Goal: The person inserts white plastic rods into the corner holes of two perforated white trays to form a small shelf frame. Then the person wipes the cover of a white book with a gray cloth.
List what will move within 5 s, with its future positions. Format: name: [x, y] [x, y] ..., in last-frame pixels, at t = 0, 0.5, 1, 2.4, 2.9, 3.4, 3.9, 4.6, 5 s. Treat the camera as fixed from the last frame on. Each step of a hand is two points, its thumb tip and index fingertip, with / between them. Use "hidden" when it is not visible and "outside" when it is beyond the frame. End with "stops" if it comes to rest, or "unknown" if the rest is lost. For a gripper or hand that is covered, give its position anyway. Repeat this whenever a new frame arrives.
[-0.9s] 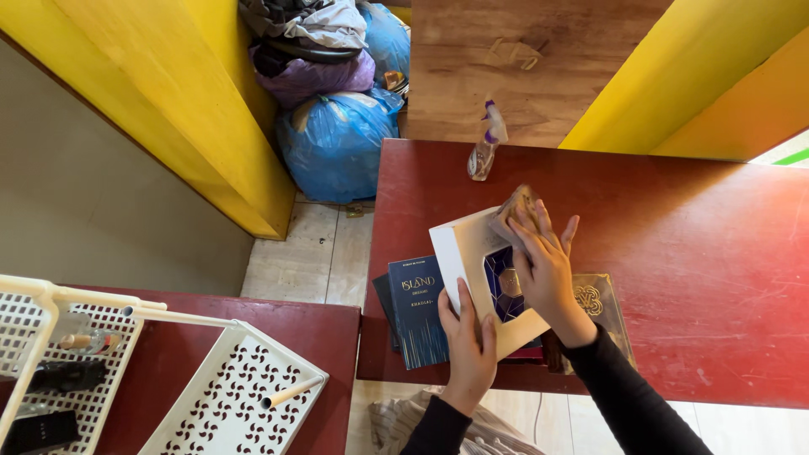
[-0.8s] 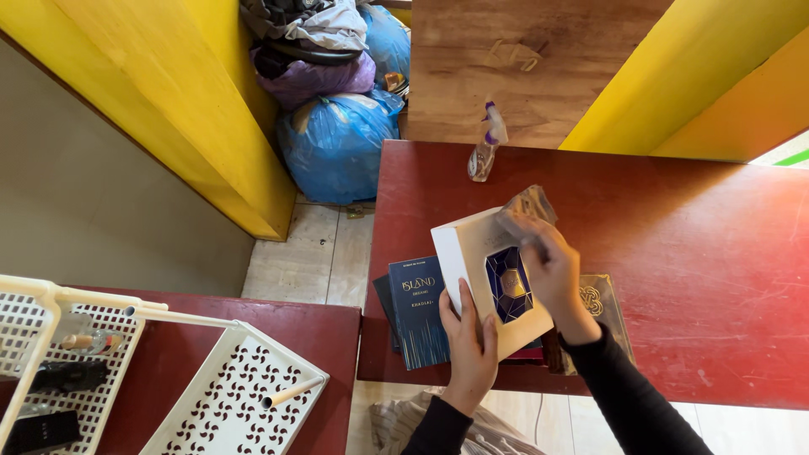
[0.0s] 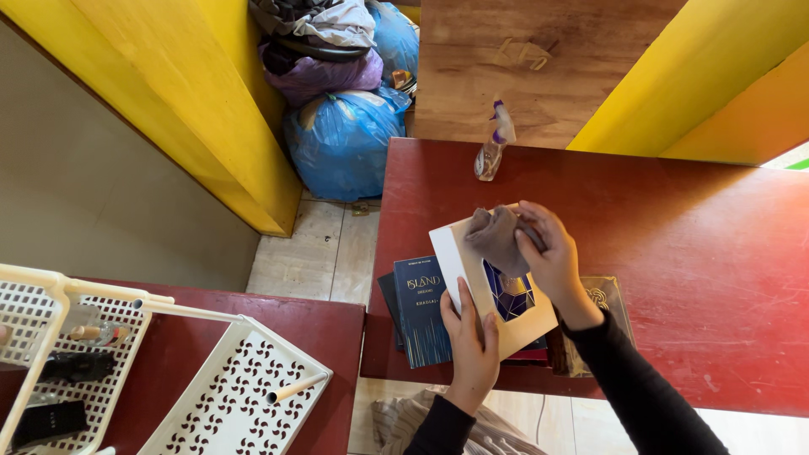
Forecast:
gray cloth: [501, 238] [498, 222] [516, 213] [458, 234] [470, 242] [522, 221] [523, 224] [516, 304] [517, 303]
left hand: [489, 314]/[459, 280] [491, 314]/[462, 277] [493, 314]/[467, 276] [488, 316]/[460, 279] [494, 318]/[469, 276] [493, 312]/[467, 275] [493, 315]/[468, 276] [484, 304]/[464, 269] [479, 301]/[456, 268]
right hand: [520, 236]/[521, 214] [501, 241]/[505, 208] [515, 224]/[523, 195] [475, 263]/[469, 233] [486, 273]/[477, 247] [532, 250]/[521, 216] [527, 245]/[525, 214] [525, 345]/[518, 314] [534, 337]/[521, 314]

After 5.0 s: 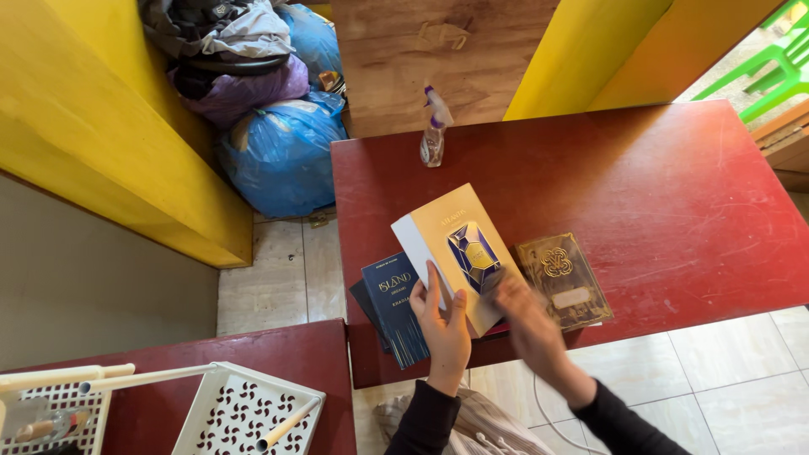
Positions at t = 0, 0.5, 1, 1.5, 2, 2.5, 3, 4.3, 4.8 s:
white book-like box with blue gem design: [460, 260] [461, 263] [467, 267] [465, 274] [470, 268] [459, 267] [460, 267] [488, 255] [483, 267]
gray cloth: [497, 286] [508, 267] [433, 251] [427, 223] [442, 218] [465, 245] [496, 269] [541, 268] [518, 287]
left hand: [460, 291]/[432, 263] [473, 304]/[436, 266] [479, 315]/[441, 273] [483, 319]/[444, 276] [485, 311]/[451, 267] [479, 310]/[445, 271] [475, 311]/[440, 269] [508, 285]/[452, 253] [504, 289]/[457, 262]
right hand: [518, 315]/[502, 295] [528, 291]/[522, 264] [458, 277]/[437, 254] [455, 238]/[430, 220] [475, 243]/[453, 215] [494, 270]/[477, 239] [522, 295]/[508, 269] [511, 297]/[551, 242] [518, 311]/[525, 279]

